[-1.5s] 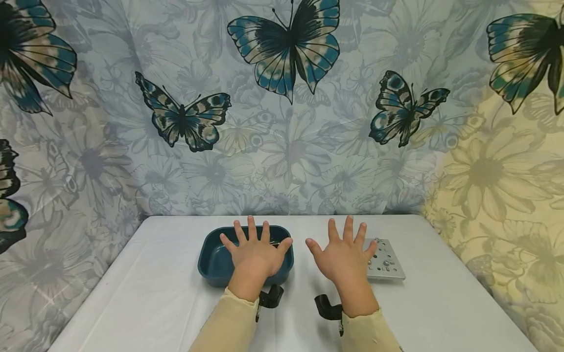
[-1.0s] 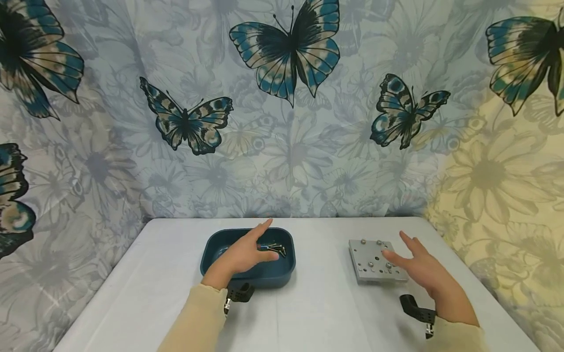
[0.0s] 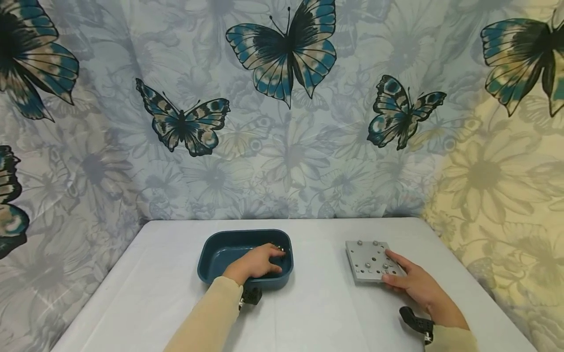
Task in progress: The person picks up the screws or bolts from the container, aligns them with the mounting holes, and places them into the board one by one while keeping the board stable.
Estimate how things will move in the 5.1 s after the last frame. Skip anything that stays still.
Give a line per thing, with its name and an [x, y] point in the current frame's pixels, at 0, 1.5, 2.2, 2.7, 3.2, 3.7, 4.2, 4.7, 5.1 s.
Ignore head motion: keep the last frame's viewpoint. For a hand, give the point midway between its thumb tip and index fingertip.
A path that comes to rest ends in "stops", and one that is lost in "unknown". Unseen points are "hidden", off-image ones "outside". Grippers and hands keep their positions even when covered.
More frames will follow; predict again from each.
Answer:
small silver screw: hidden [279, 259] [293, 237] [335, 247] [347, 258] [349, 262] [350, 264] stops
left hand: [292, 264] [287, 264] [303, 237] [345, 250] [357, 259] [360, 262] [360, 264] [358, 265] [332, 243]

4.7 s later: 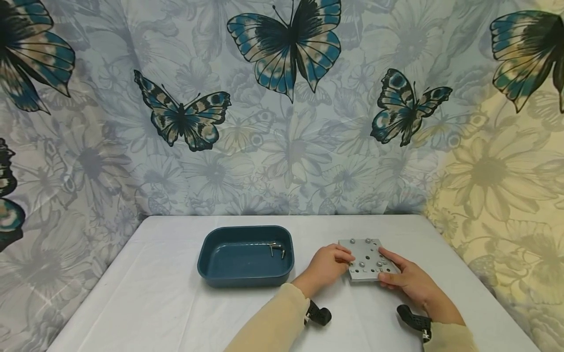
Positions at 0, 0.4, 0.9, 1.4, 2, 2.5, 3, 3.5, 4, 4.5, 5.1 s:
silver bolt: [283, 252] [283, 252] [283, 252] [283, 252] [282, 254] [281, 255] [280, 247] [291, 230] [339, 241] [359, 246] [367, 253]
left hand: [360, 263] [335, 241] [293, 241] [292, 259] [291, 263] [289, 262] [291, 251] [300, 229] [347, 239] [369, 248] [377, 253]

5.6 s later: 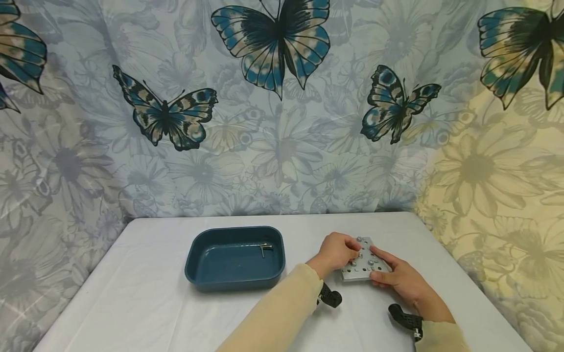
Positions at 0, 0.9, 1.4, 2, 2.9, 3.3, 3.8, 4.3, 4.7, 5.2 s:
thin silver screw: [262, 250] [262, 250] [262, 250] [261, 252] [260, 255] [262, 243] [264, 240] [292, 237] [324, 241] [332, 242]
left hand: [368, 253] [274, 248] [271, 258] [270, 263] [271, 261] [272, 245] [273, 237] [303, 233] [334, 236] [341, 239]

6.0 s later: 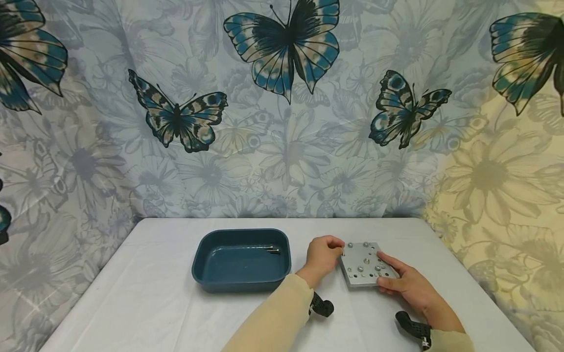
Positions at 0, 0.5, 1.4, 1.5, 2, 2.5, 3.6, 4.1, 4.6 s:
left hand: [352, 248] [351, 248] [286, 242] [283, 248] [283, 254] [284, 259] [283, 266] [284, 265] [285, 252]

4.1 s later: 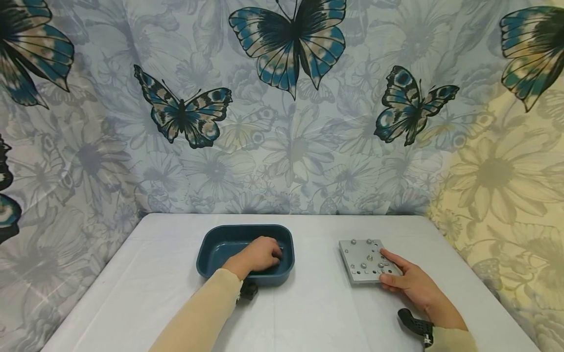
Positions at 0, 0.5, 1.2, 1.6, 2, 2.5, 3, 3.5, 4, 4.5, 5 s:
black bolt: [278, 254] [277, 246] [292, 239] [318, 243] [347, 254] [354, 257] [358, 267] [359, 269] stops
left hand: [288, 262] [288, 248] [303, 239] [330, 244] [359, 257] [366, 259] [370, 264] [371, 267] [372, 269] [363, 254] [287, 238]

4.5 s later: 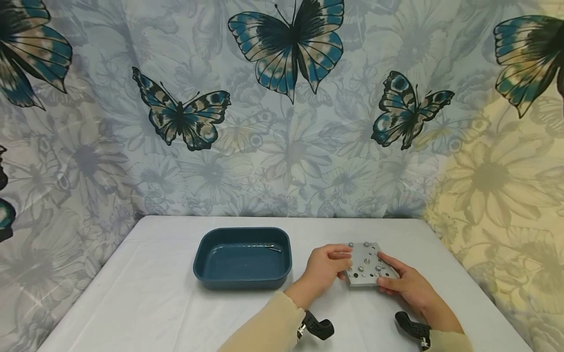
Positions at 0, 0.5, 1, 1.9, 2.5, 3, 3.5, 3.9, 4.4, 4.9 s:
silver screw: [274, 248] [274, 248] [274, 248] [277, 255] [280, 259] [279, 259] [279, 246] [273, 242] [303, 245] [349, 257]
left hand: [361, 257] [285, 241] [282, 253] [289, 264] [291, 269] [290, 270] [290, 249] [284, 236] [312, 242] [359, 258]

